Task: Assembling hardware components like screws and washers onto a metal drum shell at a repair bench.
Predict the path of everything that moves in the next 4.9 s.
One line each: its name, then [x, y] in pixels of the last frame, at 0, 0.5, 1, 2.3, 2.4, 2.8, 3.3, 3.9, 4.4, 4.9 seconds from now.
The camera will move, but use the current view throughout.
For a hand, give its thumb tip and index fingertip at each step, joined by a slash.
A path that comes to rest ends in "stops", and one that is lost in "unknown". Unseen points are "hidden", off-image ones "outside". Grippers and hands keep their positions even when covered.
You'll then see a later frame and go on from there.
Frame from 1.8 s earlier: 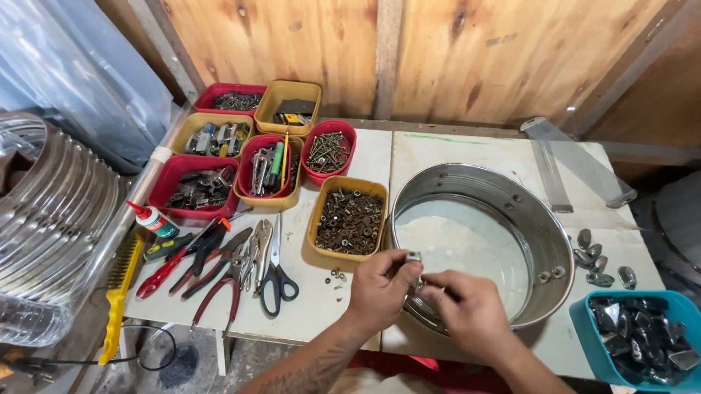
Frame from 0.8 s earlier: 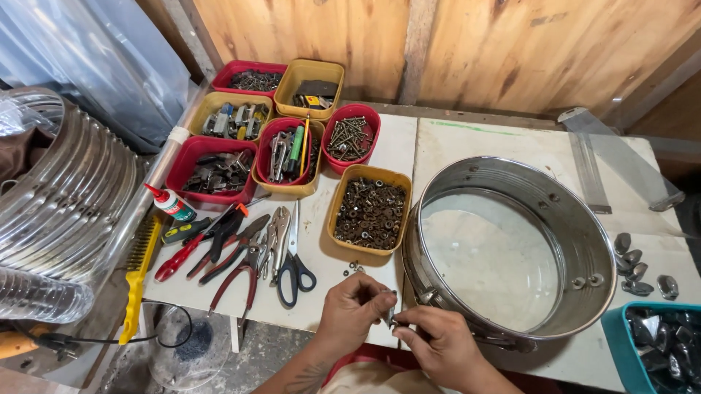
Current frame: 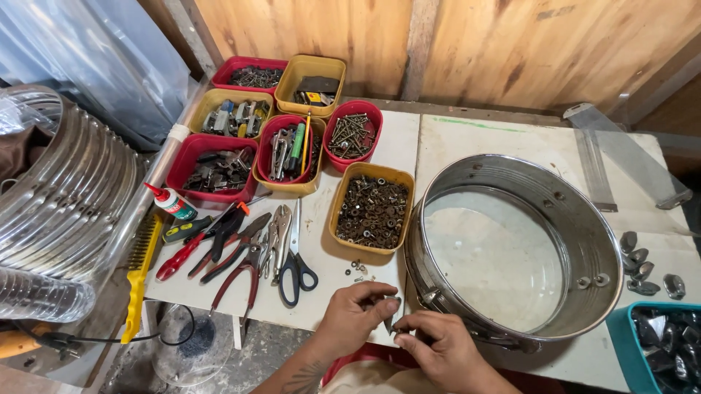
chrome drum lug: [390, 316] [393, 307] [391, 318] [380, 318] [376, 319] [373, 334] [375, 313] [360, 311] [362, 311] [362, 305]
left hand: [396, 303]/[397, 290] [397, 319]/[395, 295] [386, 305]/[398, 311] [381, 325]/[380, 317] [379, 333]/[374, 303] [383, 310]/[388, 317] [370, 314]/[374, 304] [354, 307]/[370, 315] [357, 309]/[374, 317] [361, 300]/[372, 309]
right hand: [395, 336]/[397, 330] [408, 318]/[411, 307] [400, 319]/[399, 310] [393, 318]/[393, 311] [393, 316]/[394, 308] [376, 340]/[375, 337] [382, 323]/[379, 316] [389, 318]/[389, 308] [390, 318]/[390, 309] [396, 315]/[392, 305]

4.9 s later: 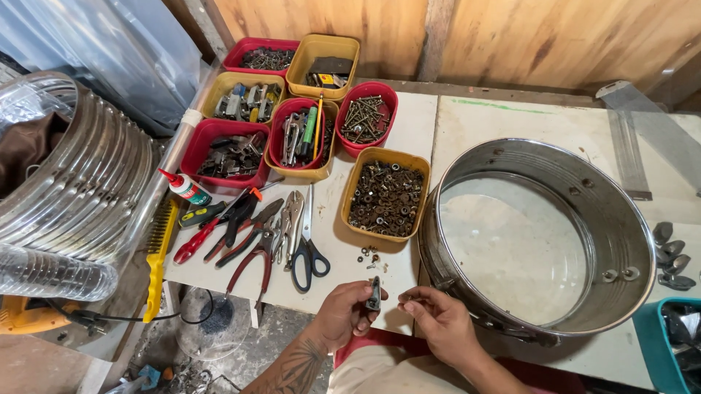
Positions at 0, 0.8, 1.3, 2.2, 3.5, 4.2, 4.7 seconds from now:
white glue bottle with red nozzle: [188, 189] [188, 189] [188, 189] [185, 190] [348, 240] [354, 244] [355, 243]
small dark screw: [402, 303] [412, 293] [394, 291] [417, 286] [408, 267] stops
left hand: [373, 289]/[384, 299] [395, 294]/[385, 275] [389, 297]/[388, 291] [181, 203]/[157, 194] [344, 237]/[367, 219] [366, 231]/[380, 226] [367, 231]/[382, 226]
right hand: [408, 305]/[405, 295] [414, 301]/[414, 291] [394, 291]/[396, 304] [422, 295]/[419, 289] [409, 279]/[408, 267] stops

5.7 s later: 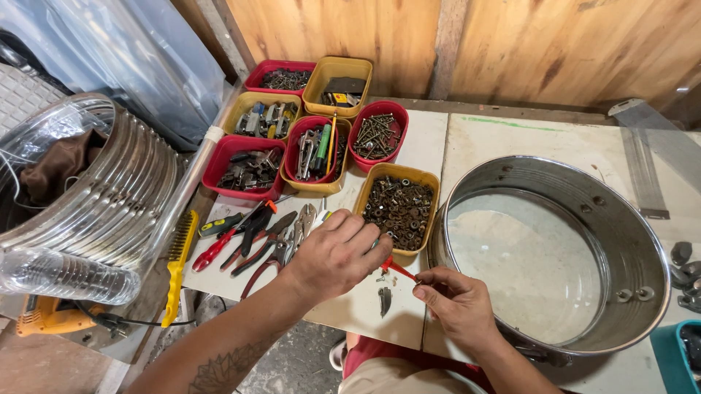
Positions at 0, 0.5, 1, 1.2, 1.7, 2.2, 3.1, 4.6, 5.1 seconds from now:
white glue bottle with red nozzle: [364, 251] [363, 250] [267, 202] [205, 193] [208, 191] [212, 197] stops
small dark screw: [419, 280] [419, 281] [417, 279] [424, 278] [471, 274] [488, 273] [484, 276] [485, 257] [490, 252]
left hand: [379, 236]/[389, 234] [380, 237]/[386, 236] [289, 204]/[270, 181] [225, 190]/[202, 190] [228, 194]/[200, 189] [254, 196]/[229, 182] [403, 213]/[409, 198] [407, 192]/[407, 179] [446, 257]/[447, 235]
right hand: [416, 290]/[418, 280] [416, 291]/[417, 280] [418, 289]/[417, 281] [424, 290]/[423, 277] [470, 285]/[473, 274] [487, 285]/[490, 271] [483, 289]/[484, 277] [487, 264]/[486, 257] [496, 257]/[496, 252]

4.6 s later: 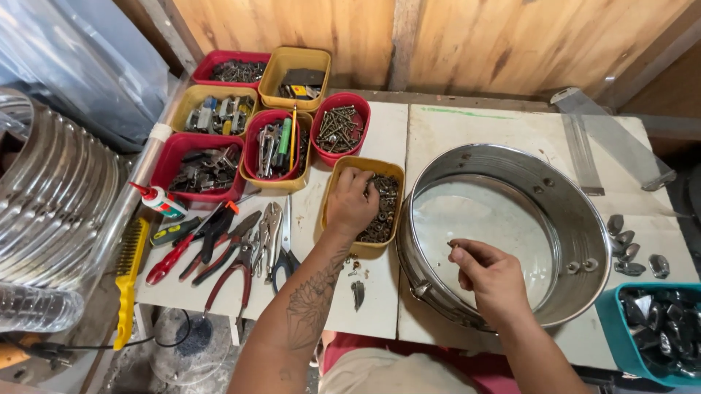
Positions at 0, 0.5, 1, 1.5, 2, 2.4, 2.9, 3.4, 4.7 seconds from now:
metal drum shell: [504, 238] [504, 238] [511, 239] [524, 238] stops
small dark screw: [450, 244] [455, 239] [479, 221] hidden hidden hidden hidden hidden hidden
left hand: [372, 185]/[371, 173] [415, 248]/[414, 226] [485, 315]/[464, 287] [503, 353]/[506, 330] [462, 346]/[466, 322] [462, 345]/[464, 321] [460, 345]/[463, 320] [460, 344]/[461, 318] [449, 290]/[432, 261]
right hand: [452, 251]/[451, 245] [460, 243]/[460, 238] [481, 224]/[480, 222] [446, 243]/[453, 250] [448, 248]/[446, 254] [447, 246]/[443, 249] [448, 247]/[441, 251] [445, 248]/[437, 254] [444, 251]/[443, 262]

